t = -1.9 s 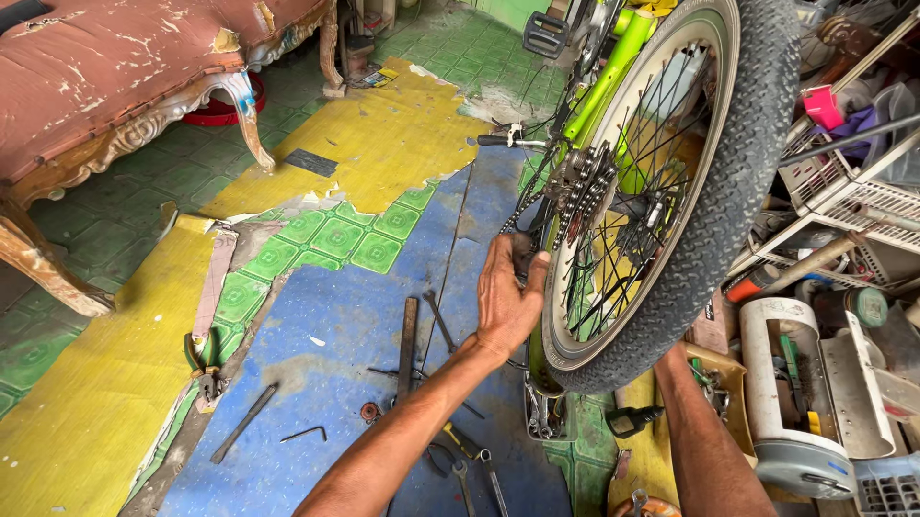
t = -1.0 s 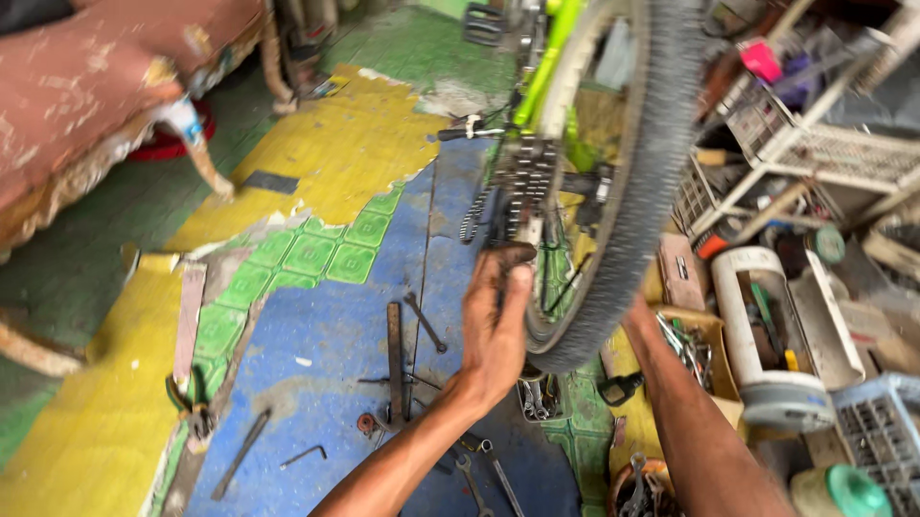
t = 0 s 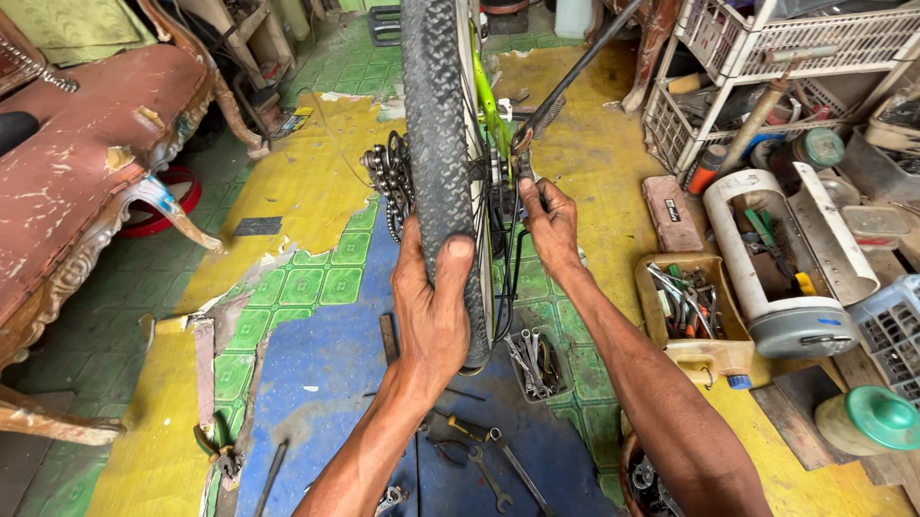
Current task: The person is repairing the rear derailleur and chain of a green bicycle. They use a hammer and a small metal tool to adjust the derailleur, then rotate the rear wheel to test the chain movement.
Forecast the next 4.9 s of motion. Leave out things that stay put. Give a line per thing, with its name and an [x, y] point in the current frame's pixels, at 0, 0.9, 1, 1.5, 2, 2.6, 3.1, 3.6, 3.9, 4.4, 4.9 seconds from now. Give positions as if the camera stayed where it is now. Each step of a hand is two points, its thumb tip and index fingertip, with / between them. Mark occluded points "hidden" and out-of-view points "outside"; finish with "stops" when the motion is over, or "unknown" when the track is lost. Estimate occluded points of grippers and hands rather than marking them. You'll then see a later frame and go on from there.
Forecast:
green bicycle's rear wheel: [448, 172] [454, 265] [456, 243] [447, 181] [449, 185] [446, 190] [444, 192] [444, 194] [449, 191] [444, 196] [450, 187]
long silver offset ring wrench: [520, 471] [520, 471] [520, 471] [557, 463] [581, 205] [550, 209] [566, 205] [567, 205] [573, 242] [567, 477] [465, 508]
left hand: [459, 240]/[457, 212] [468, 249]/[468, 226] [468, 248]/[467, 221] [476, 242]/[468, 220] [472, 239]/[465, 223] [468, 240]/[462, 222] [466, 243]/[461, 221] [467, 243]/[461, 224] [461, 216]/[458, 208] [458, 230]/[455, 209] [451, 244]/[449, 214]
right hand: [521, 178]/[530, 210] [524, 415]/[532, 395] [508, 442]/[514, 419] [527, 443]/[528, 437] [582, 240]/[579, 230] [549, 235]/[557, 230] [558, 209]/[567, 223] [564, 217]/[573, 227] [585, 272]/[586, 260] [543, 487]/[568, 499] [521, 345]/[521, 337]

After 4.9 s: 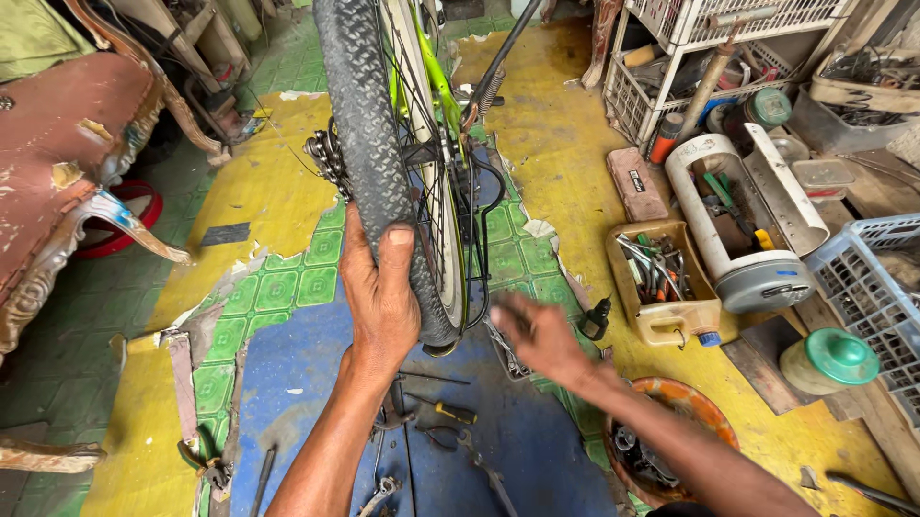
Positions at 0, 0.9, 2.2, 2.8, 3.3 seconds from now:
green bicycle's rear wheel: [395, 165] [425, 142] [410, 159] [379, 160] [375, 160]
left hand: [401, 221]/[400, 194] [379, 204]/[404, 211] [383, 183]/[393, 177] [363, 187]/[388, 182] [352, 185]/[381, 173]
right hand: [493, 322]/[493, 315] [450, 101]/[465, 90] [427, 115]/[432, 105] [385, 110]/outside [357, 106]/outside

